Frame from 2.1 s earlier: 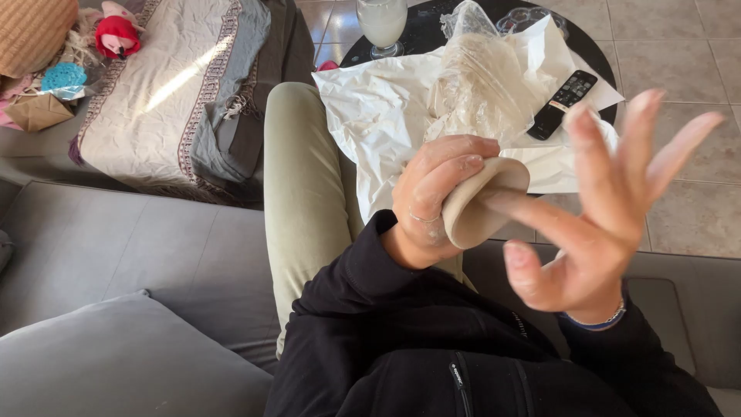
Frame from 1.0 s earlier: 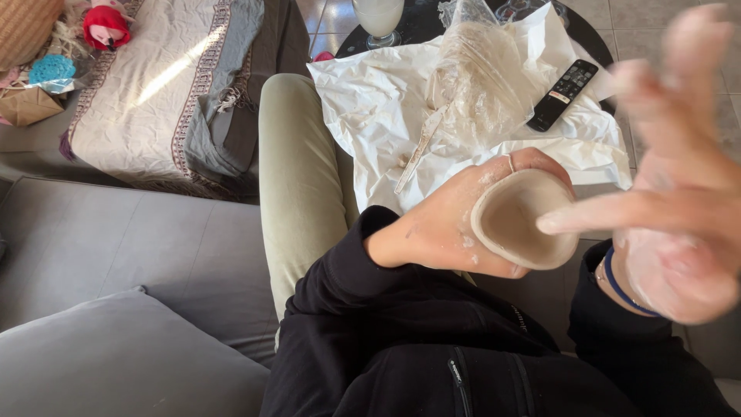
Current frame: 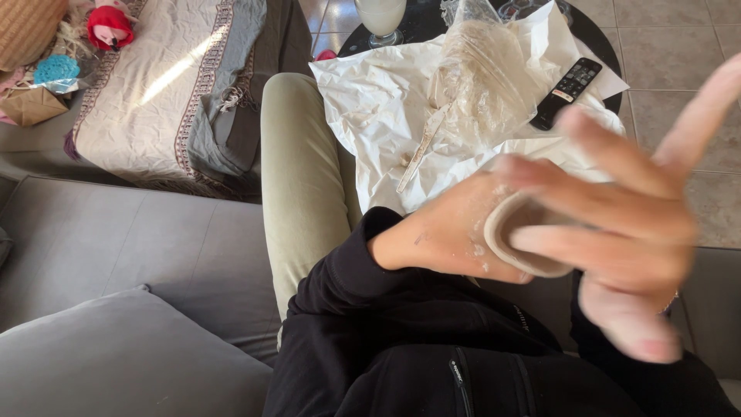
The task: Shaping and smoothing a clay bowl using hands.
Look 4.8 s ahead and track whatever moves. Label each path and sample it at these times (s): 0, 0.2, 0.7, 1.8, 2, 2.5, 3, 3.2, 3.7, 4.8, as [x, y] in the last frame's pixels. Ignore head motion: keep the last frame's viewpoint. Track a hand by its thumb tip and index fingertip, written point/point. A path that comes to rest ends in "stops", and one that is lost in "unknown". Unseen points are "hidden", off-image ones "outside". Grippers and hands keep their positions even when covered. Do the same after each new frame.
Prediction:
small beige clay bowl: [527, 234] [526, 225] [513, 217] [500, 217] [499, 223] [468, 252] [484, 245] [509, 248] [518, 257] [519, 244]
left hand: [533, 275]/[558, 206] [534, 269]/[562, 187] [541, 240]/[534, 167] [544, 212]/[517, 160] [542, 216]/[518, 156] [504, 233]/[489, 185] [516, 252]/[512, 192] [552, 248]/[530, 190] [538, 280]/[556, 216] [548, 264]/[539, 193]
right hand: [680, 356]/[522, 234] [692, 322]/[518, 220] [611, 299]/[517, 204] [575, 283]/[497, 197] [563, 304]/[490, 222] [501, 309]/[466, 258] [564, 300]/[519, 226] [583, 327]/[521, 218] [581, 379]/[493, 283] [674, 380]/[522, 254]

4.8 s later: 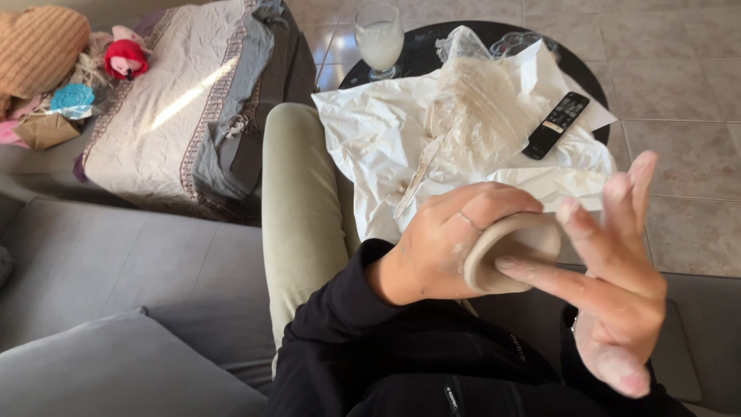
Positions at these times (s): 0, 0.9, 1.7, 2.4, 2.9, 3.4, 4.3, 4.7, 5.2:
small beige clay bowl: [513, 251] [503, 275] [531, 289] [491, 226] [512, 245] [495, 271] [489, 275] [501, 270] [491, 232]
left hand: [542, 271]/[529, 204] [513, 329]/[527, 246] [534, 342]/[559, 252] [524, 234]/[493, 177] [531, 219]/[506, 194] [533, 246]/[507, 210] [522, 280]/[509, 223] [539, 258]/[522, 209] [517, 272]/[505, 189]
right hand: [661, 380]/[519, 263] [680, 410]/[556, 315] [722, 306]/[566, 200] [683, 376]/[530, 297] [575, 326]/[504, 240] [533, 348]/[481, 267] [579, 354]/[497, 254] [547, 345]/[481, 261] [624, 344]/[589, 267]

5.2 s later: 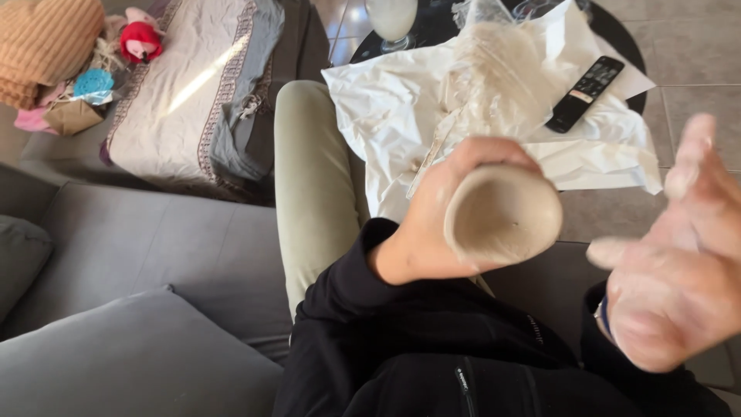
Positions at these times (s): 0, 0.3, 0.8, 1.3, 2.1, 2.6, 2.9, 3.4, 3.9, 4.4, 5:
small beige clay bowl: [504, 215] [532, 187] [560, 169] [553, 168] [573, 161] [579, 161] [591, 164] [598, 167] [574, 161] [580, 157] [601, 181]
left hand: [533, 256]/[518, 168] [497, 275]/[545, 119] [546, 222]/[547, 109] [544, 232]/[541, 109] [553, 219]/[547, 132] [541, 209]/[555, 148] [537, 198]/[575, 152] [557, 208]/[574, 159] [576, 210]/[560, 131] [562, 201]/[569, 155] [549, 199]/[570, 168]
right hand: [653, 333]/[613, 250] [506, 252]/[541, 174] [570, 185]/[583, 177] [558, 202]/[593, 160] [664, 198]/[652, 162] [653, 202]/[629, 165] [574, 197]/[615, 154] [587, 188]/[627, 163] [710, 196]/[630, 150] [602, 166]/[615, 147] [703, 183]/[635, 180]

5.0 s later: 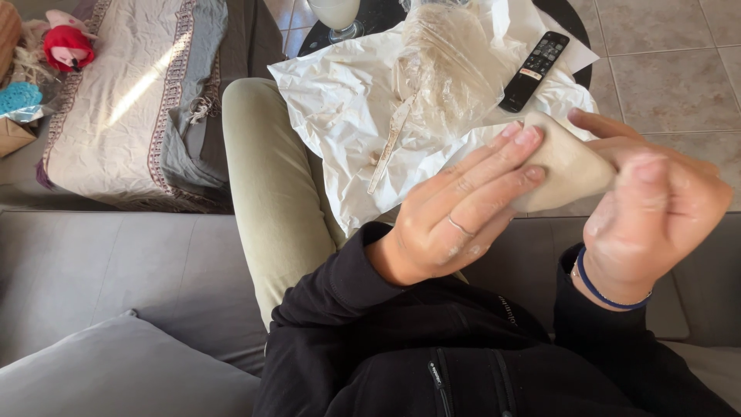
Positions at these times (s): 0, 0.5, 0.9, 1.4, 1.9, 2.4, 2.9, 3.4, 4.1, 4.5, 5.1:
small beige clay bowl: [562, 166] [559, 153] [546, 154] [538, 159] [545, 158] [557, 158] [569, 166] [568, 176] [517, 204] [512, 220] [511, 239]
left hand: [514, 187]/[530, 155] [524, 193]/[496, 100] [535, 202]/[523, 107] [533, 219]/[517, 124] [536, 203]/[527, 134] [515, 196]/[535, 146] [521, 187]/[547, 167] [515, 202]/[544, 192] [530, 275]/[532, 161] [540, 257]/[532, 169] [524, 222]/[548, 210]
right hand: [656, 163]/[594, 162] [586, 171]/[590, 148] [645, 160]/[582, 149] [557, 171]/[570, 152] [564, 161]/[585, 140] [547, 178]/[578, 150] [549, 199]/[606, 150] [657, 218]/[653, 167] [496, 264]/[531, 199] [516, 268]/[521, 225] [524, 222]/[546, 146]

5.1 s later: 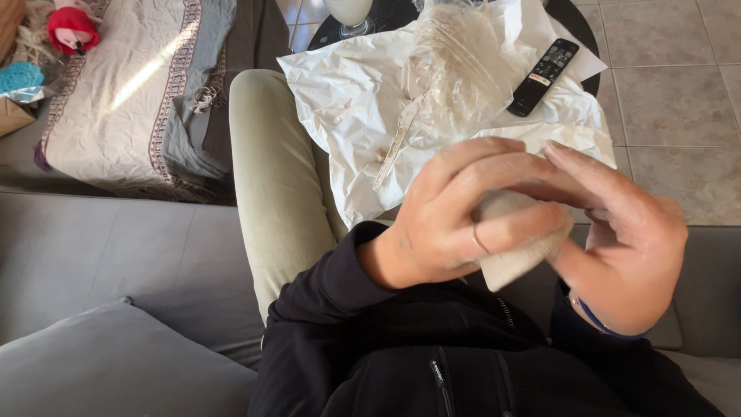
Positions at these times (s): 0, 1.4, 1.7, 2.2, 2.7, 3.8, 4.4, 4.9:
small beige clay bowl: [520, 237] [508, 131] [492, 137] [488, 138] [515, 140] [491, 189] [517, 165] [551, 181]
left hand: [534, 221]/[563, 208] [489, 151]/[505, 93] [464, 155]/[488, 94] [462, 146]/[484, 84] [479, 183]/[512, 78] [522, 195]/[499, 125] [535, 261]/[545, 121] [520, 248]/[538, 141]
right hand: [532, 220]/[559, 145] [522, 143]/[530, 100] [510, 148]/[517, 98] [502, 161]/[525, 90] [536, 133]/[534, 89] [536, 223]/[565, 127] [525, 203]/[547, 164] [608, 237]/[585, 159]

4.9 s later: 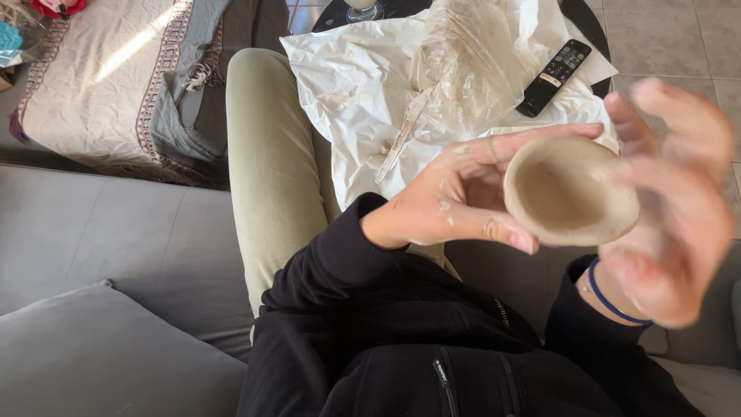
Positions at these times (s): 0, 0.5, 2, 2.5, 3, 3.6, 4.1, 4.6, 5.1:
small beige clay bowl: [570, 190] [558, 229] [528, 146] [504, 164] [538, 233] [529, 202] [484, 191] [453, 177] [424, 158]
left hand: [532, 253]/[557, 149] [522, 291]/[564, 180] [461, 177]/[500, 82] [414, 144]/[496, 121] [507, 248]/[546, 196] [484, 148]/[537, 154] [440, 136]/[499, 148] [398, 123]/[462, 131] [361, 116]/[417, 122]
right hand: [626, 249]/[606, 170] [551, 294]/[565, 235] [570, 240]/[603, 149] [551, 260]/[524, 198] [660, 279]/[568, 219] [622, 263]/[541, 140] [550, 243]/[509, 139] [522, 245]/[498, 155] [477, 263]/[432, 193]

